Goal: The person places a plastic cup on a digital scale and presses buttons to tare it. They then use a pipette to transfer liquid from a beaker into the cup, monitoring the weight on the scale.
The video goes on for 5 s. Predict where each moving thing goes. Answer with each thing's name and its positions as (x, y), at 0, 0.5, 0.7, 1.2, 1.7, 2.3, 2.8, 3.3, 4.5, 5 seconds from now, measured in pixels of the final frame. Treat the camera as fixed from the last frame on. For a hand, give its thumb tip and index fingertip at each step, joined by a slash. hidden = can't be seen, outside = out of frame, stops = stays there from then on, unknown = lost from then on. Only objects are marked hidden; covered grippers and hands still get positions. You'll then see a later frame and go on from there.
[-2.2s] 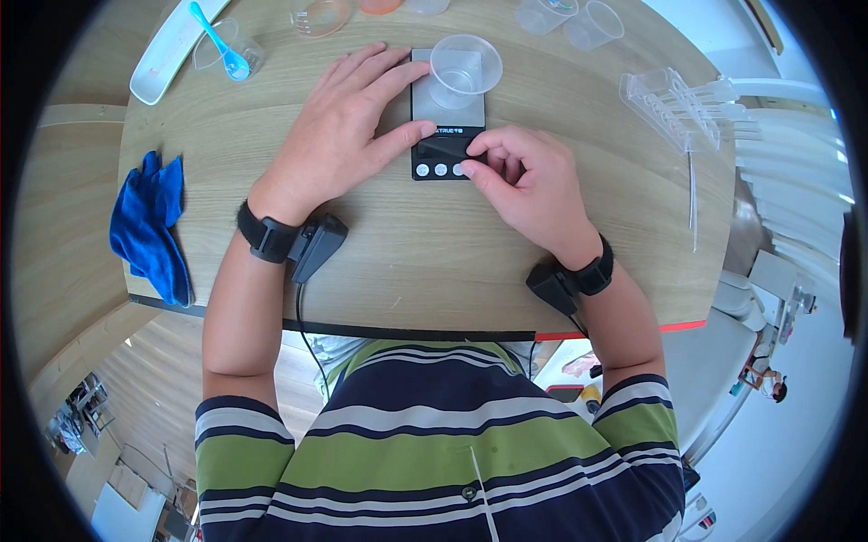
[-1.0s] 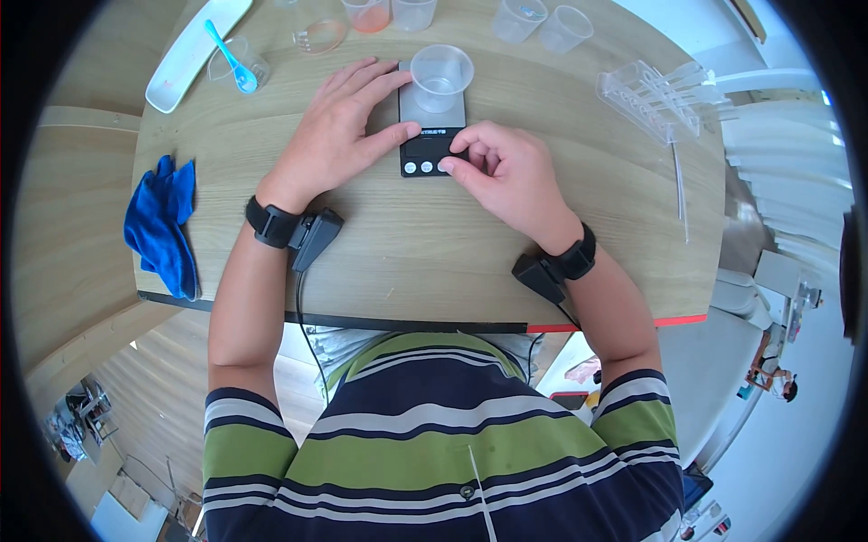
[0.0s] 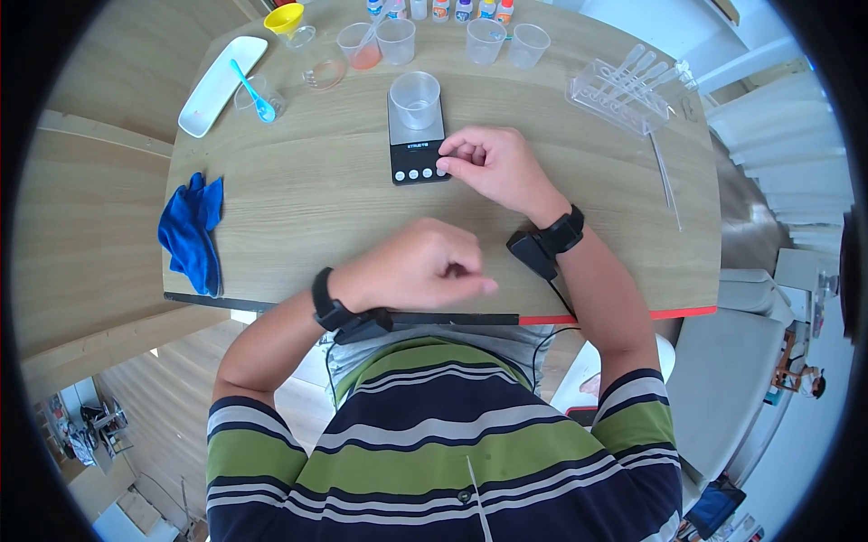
left hand: (482, 281)/(464, 275) (556, 354)/(547, 343) (551, 354)/(543, 344) (548, 360)/(535, 346) (550, 350)/(542, 340) (551, 345)/(546, 338) stops
right hand: (442, 165)/(444, 155) (442, 168)/(445, 157) (444, 170)/(445, 156) (431, 184)/(434, 156) (435, 185)/(431, 175) (436, 180)/(435, 167) (440, 165)/(439, 157) (442, 168)/(439, 161) stops

